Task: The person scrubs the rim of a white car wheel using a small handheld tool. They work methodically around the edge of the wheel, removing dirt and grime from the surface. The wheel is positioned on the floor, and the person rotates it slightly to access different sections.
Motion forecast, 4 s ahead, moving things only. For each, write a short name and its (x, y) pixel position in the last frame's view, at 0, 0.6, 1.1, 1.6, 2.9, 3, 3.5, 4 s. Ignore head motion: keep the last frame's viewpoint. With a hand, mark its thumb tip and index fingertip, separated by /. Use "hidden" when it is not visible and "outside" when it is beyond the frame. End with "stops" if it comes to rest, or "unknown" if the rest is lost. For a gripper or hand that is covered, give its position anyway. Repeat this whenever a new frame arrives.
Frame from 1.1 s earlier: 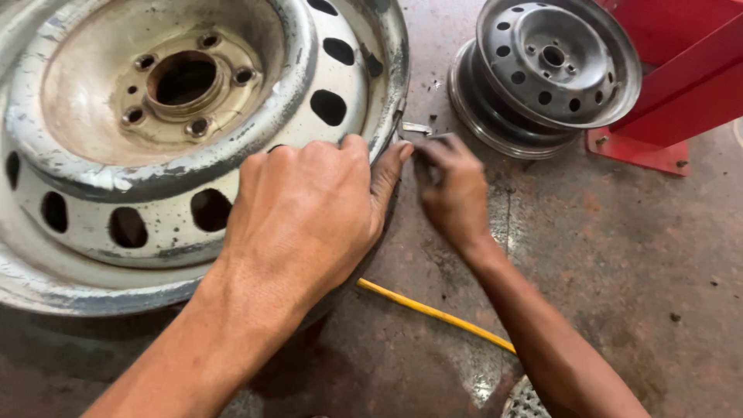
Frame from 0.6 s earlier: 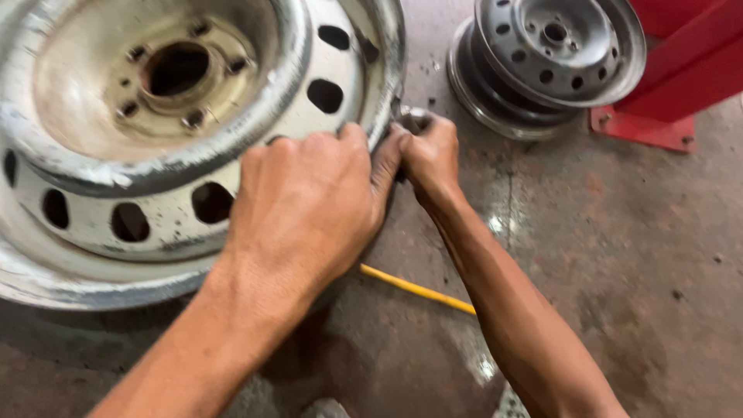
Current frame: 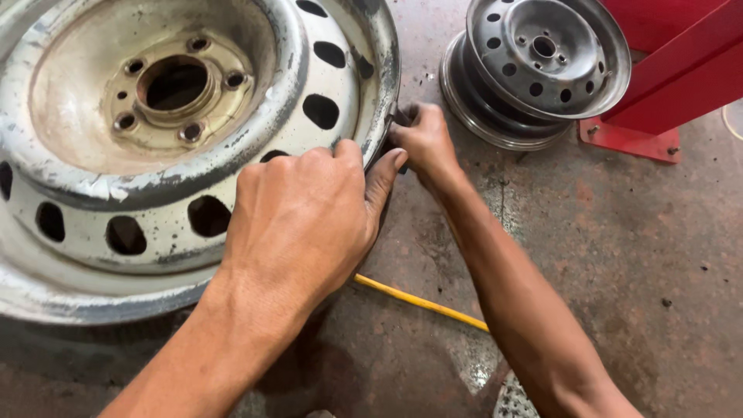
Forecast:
white steel car wheel: (174, 121) (171, 120) (167, 121) (171, 121) (171, 115) (161, 137) (159, 155) (159, 155)
folded piece of dark sandpaper: (403, 118) (402, 117) (395, 206) (404, 115) (533, 132) (532, 127) (436, 167) (342, 259)
left hand: (398, 159)/(339, 188) (392, 144)/(344, 195) (388, 141)/(346, 194) (386, 148)/(345, 192) (330, 230)/(275, 247) (291, 274)/(238, 268) (10, 180)/(17, 215) outside/(36, 220)
right hand: (387, 128)/(394, 127) (385, 127)/(384, 119) (373, 173)/(387, 178) (383, 124)/(387, 124) (545, 112)/(547, 109) (546, 117)/(551, 108) (422, 179)/(422, 165) (358, 243)/(337, 251)

